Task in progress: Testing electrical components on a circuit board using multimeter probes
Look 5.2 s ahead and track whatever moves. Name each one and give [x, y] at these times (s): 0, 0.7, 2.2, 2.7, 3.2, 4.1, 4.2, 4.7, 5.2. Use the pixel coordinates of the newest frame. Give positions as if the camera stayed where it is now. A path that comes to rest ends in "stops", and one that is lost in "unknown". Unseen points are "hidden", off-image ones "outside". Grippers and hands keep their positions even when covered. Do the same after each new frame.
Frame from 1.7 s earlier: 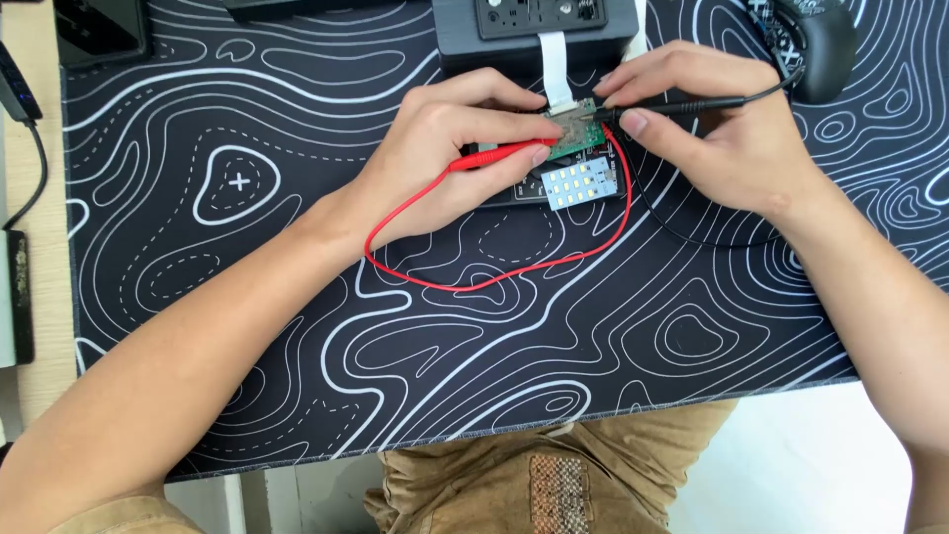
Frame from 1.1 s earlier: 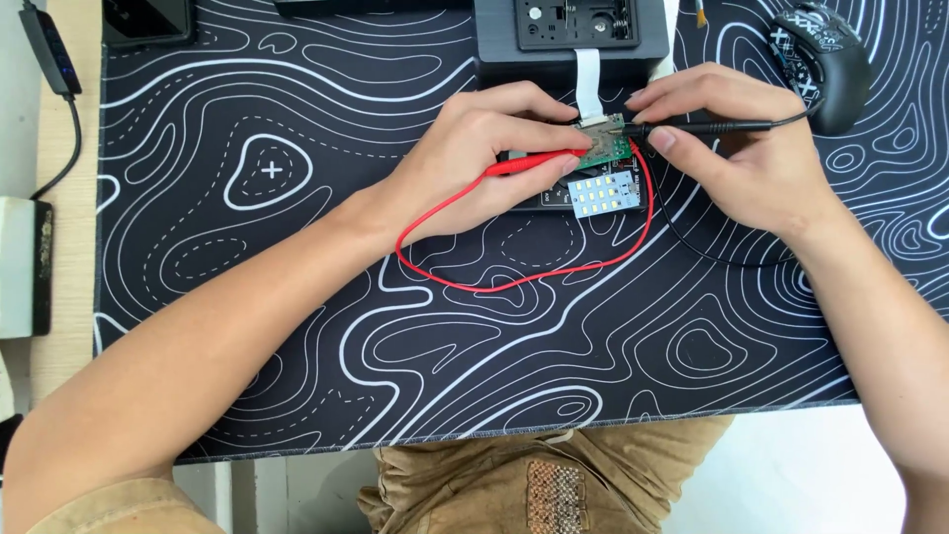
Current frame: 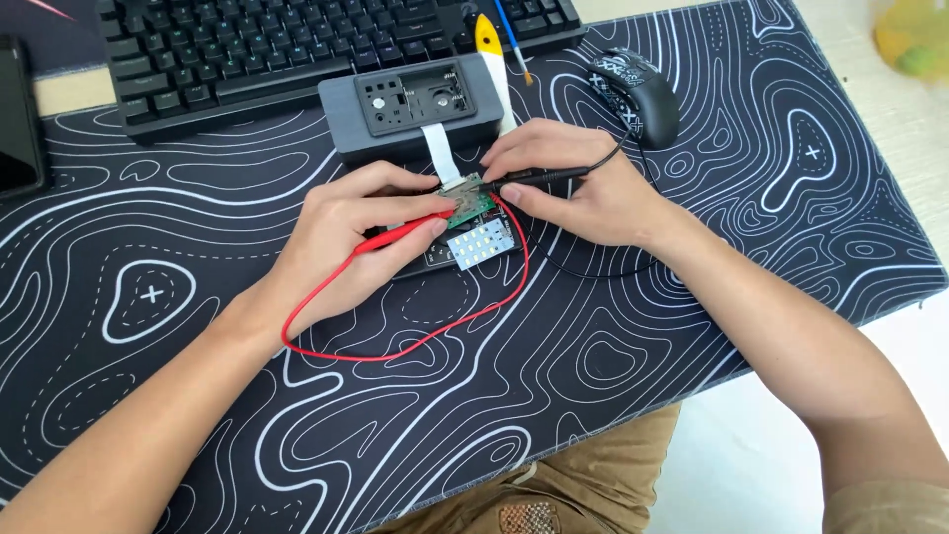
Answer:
black multimeter probe: [540, 178] [533, 176] [526, 193] [528, 184] stops

